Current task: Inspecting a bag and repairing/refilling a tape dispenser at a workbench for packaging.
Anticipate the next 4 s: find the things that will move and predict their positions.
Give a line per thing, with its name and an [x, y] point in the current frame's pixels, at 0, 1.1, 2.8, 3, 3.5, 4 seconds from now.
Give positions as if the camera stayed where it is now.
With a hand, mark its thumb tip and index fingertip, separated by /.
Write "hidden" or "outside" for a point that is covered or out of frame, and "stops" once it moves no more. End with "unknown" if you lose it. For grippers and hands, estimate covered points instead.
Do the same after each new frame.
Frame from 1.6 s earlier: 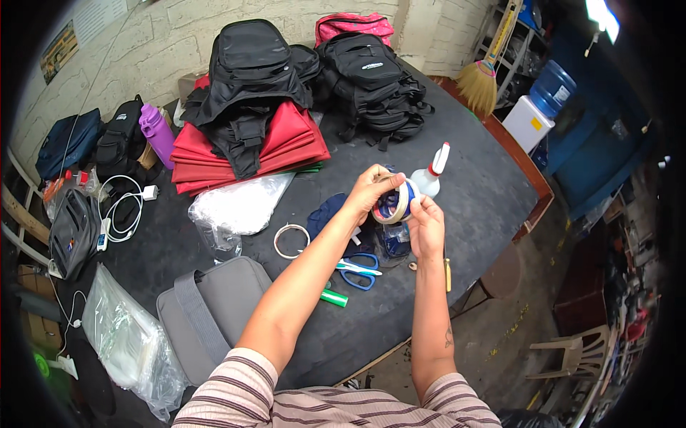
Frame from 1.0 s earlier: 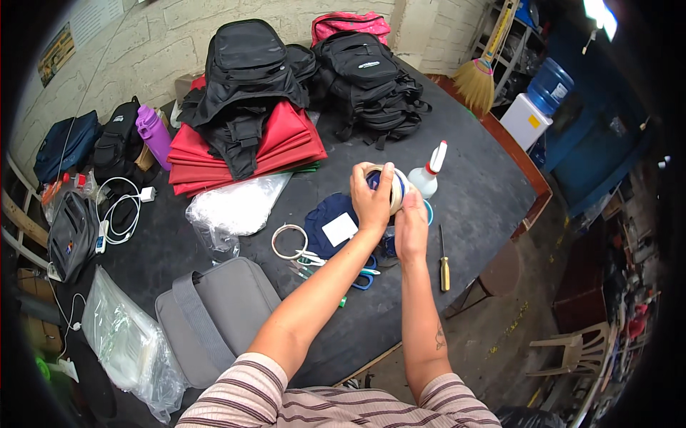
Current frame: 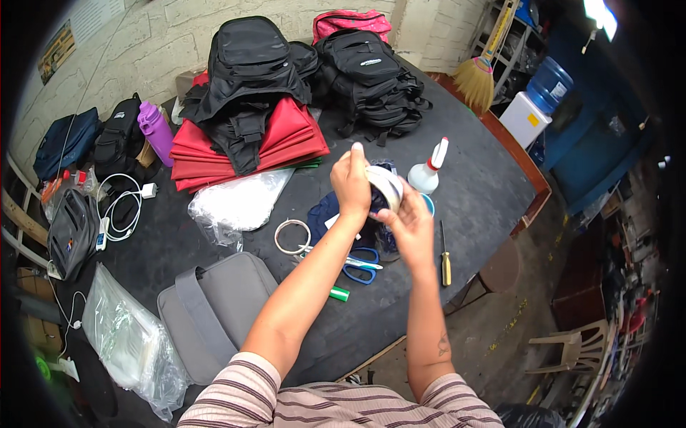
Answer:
blue plastic tape dispenser hub: [378, 194] [323, 275] [300, 294] [299, 294] [291, 321] [282, 338]
roll of clear tape: [381, 193] [311, 283] [300, 292] [298, 295] [293, 332] [282, 348]
empty tape core with red lining: [388, 181] [341, 264] [304, 244] stops
left hand: [359, 144]/[369, 168] [274, 239]/[305, 248] [293, 270]/[290, 272] [294, 277]/[293, 272] [283, 331]/[283, 304] [248, 328]/[271, 317]
right hand: [383, 209]/[399, 179] [345, 283]/[343, 274] [333, 283]/[310, 268] [335, 283]/[312, 264] [314, 338]/[307, 296] [286, 356]/[290, 324]

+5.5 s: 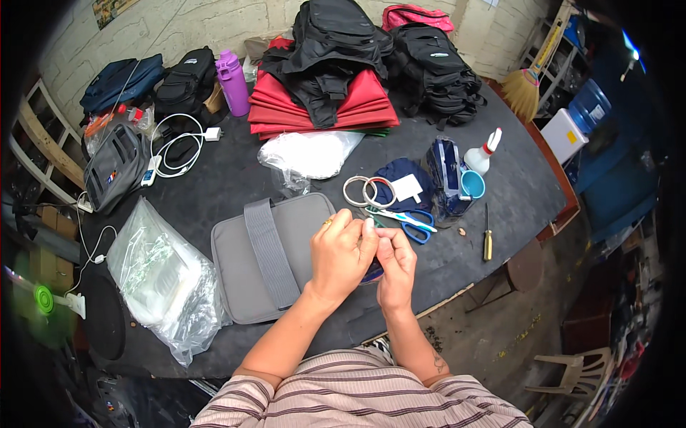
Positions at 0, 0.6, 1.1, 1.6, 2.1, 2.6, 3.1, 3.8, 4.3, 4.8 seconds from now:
blue plastic tape dispenser hub: [371, 270] [366, 259] [369, 237] [351, 241] [365, 244] [366, 249] [368, 249] [369, 250] [368, 243] [367, 231]
roll of clear tape: [371, 276] [364, 262] [366, 237] [378, 242] [370, 246] [362, 248] [374, 245] [370, 250] [362, 241] [367, 235]
left hand: [371, 225]/[363, 237] [368, 209]/[363, 234] [346, 210]/[373, 210] [347, 211]/[370, 217] [353, 209]/[378, 215] [349, 218]/[371, 217] [351, 213]/[372, 221] [350, 215]/[365, 228] [337, 210]/[367, 214] [341, 223]/[353, 216]
right hand: [382, 238]/[371, 235] [383, 227]/[378, 239] [350, 256]/[394, 206] [366, 271]/[387, 201] [356, 274]/[381, 205] [349, 277]/[369, 209] [359, 272]/[386, 204] [349, 279]/[375, 213] [346, 265]/[371, 206] [407, 210]/[386, 212]

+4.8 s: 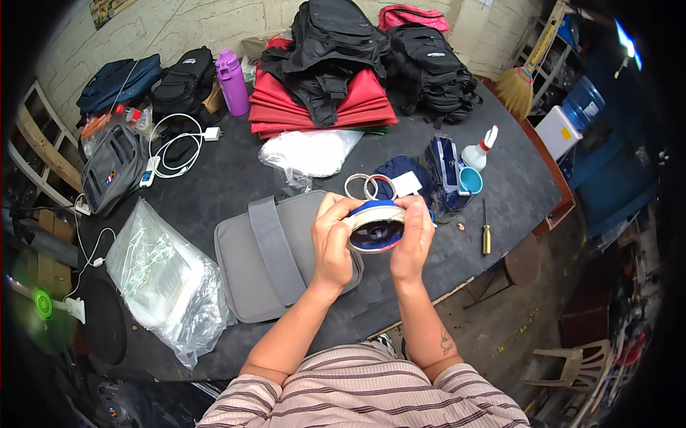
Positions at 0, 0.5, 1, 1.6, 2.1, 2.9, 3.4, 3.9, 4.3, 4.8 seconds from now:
blue plastic tape dispenser hub: [376, 226] [371, 243] [343, 216] [266, 233] [251, 199] [237, 200] [272, 227] [271, 246] stops
roll of clear tape: [376, 230] [371, 240] [345, 217] [269, 242] [254, 199] [241, 198] [276, 228] [276, 246] stops
left hand: [351, 219]/[361, 213] [345, 207]/[348, 232] [294, 197]/[312, 207] [194, 229]/[233, 230] [239, 202]/[234, 199] [228, 210]/[224, 203] [166, 146]/[168, 145] [195, 214]/[195, 214] [194, 231]/[193, 229] [192, 231]/[191, 227]
right hand: [413, 206]/[392, 208] [397, 216]/[385, 232] [362, 230]/[371, 205] [299, 243]/[304, 235] [279, 202]/[285, 193] [254, 206]/[267, 199] [292, 222]/[299, 217] [173, 164]/[172, 152] [150, 124]/[147, 116] [150, 125]/[149, 114]

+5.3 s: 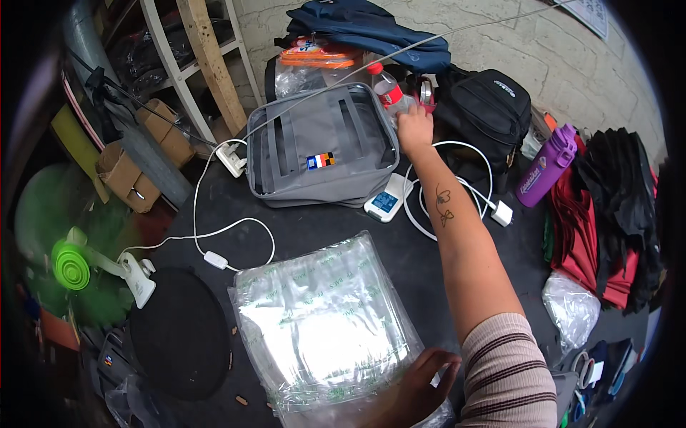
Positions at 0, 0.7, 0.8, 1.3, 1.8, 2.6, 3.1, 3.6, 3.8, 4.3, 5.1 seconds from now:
roll of clear tape: [531, 423] [531, 423] [531, 423] [531, 423] [531, 423] [531, 423] [531, 423] [531, 423] [531, 423] [531, 423] [549, 420]
roll of clear tape: hidden [392, 97] [388, 91] [386, 62] [469, 111] hidden [578, 419] [572, 419] [573, 419] [574, 418] [587, 404]
clear plastic bottle with red cap: [390, 93] [395, 88] [397, 80] [398, 107] stops
right hand: [401, 121]/[402, 119] [400, 109]/[396, 104] [397, 104]/[394, 97] [395, 70]/[397, 63] [496, 124]/[496, 115] outside [578, 426]/[575, 422] unknown

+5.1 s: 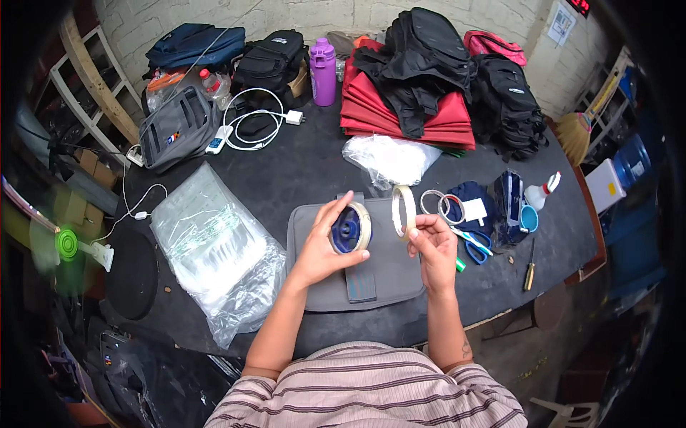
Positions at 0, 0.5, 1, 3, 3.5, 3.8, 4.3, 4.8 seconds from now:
blue plastic tape dispenser hub: [346, 229] [382, 232] [394, 227] [366, 227] [377, 233] [380, 234] [392, 237] [395, 232]
roll of clear tape: [350, 229] [383, 234] [392, 229] [356, 225] [368, 232] [371, 233] [382, 240] [382, 235]
roll of clear tape: [403, 212] [400, 221] [408, 222] [407, 237] [417, 243] [400, 240] [397, 235] [394, 233]
left hand: [365, 255]/[346, 196] [390, 271]/[380, 198] [404, 275]/[381, 187] [348, 204]/[369, 201] [356, 202]/[394, 207] [365, 213]/[387, 198] [377, 208]/[395, 202] [373, 213]/[400, 202]
right hand: [411, 230]/[412, 220] [401, 257]/[415, 219] [397, 267]/[408, 240] [415, 249]/[421, 209] [426, 219]/[433, 211] [414, 223]/[419, 234] [405, 219]/[409, 234] [418, 217]/[408, 218]

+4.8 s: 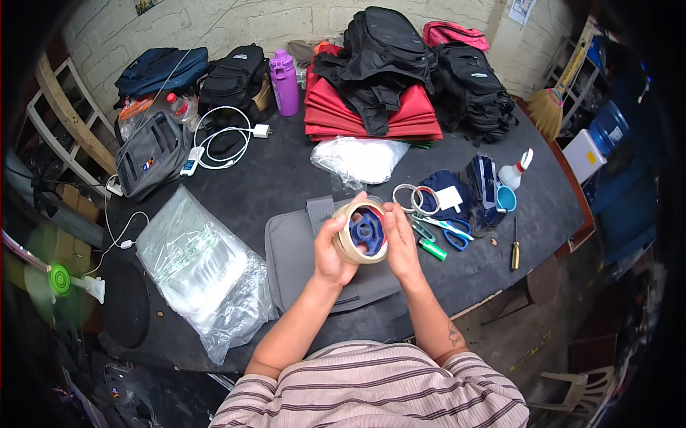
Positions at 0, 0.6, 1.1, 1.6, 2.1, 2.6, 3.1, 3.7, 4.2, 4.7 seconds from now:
blue plastic tape dispenser hub: [366, 230] [364, 241] [357, 242] [348, 238] [351, 233] [375, 235] [356, 244] [366, 246] [370, 246] [373, 248]
roll of clear tape: [353, 234] [366, 224] [358, 228] [348, 227] [355, 217] [378, 226] [356, 238] [365, 238] [374, 231] [375, 230]
roll of clear tape: [366, 231] [364, 244] [357, 246] [348, 243] [352, 233] [375, 239] [356, 248] [365, 250] [370, 247] [372, 253]
left hand: [340, 214]/[367, 200] [318, 205]/[355, 224] [306, 206]/[337, 230] [298, 208]/[325, 228] [307, 204]/[331, 225] [366, 220]/[364, 221] [339, 216]/[344, 233] [342, 221]/[354, 232] [352, 221]/[370, 224] [368, 238]/[369, 226]
right hand: [387, 212]/[378, 215] [371, 260]/[399, 226] [363, 255]/[383, 224] [361, 256]/[375, 223] [367, 241]/[376, 216] [377, 249]/[387, 224] [358, 255]/[362, 234] [365, 255]/[371, 231] [383, 241]/[388, 234] [380, 243]/[390, 224]

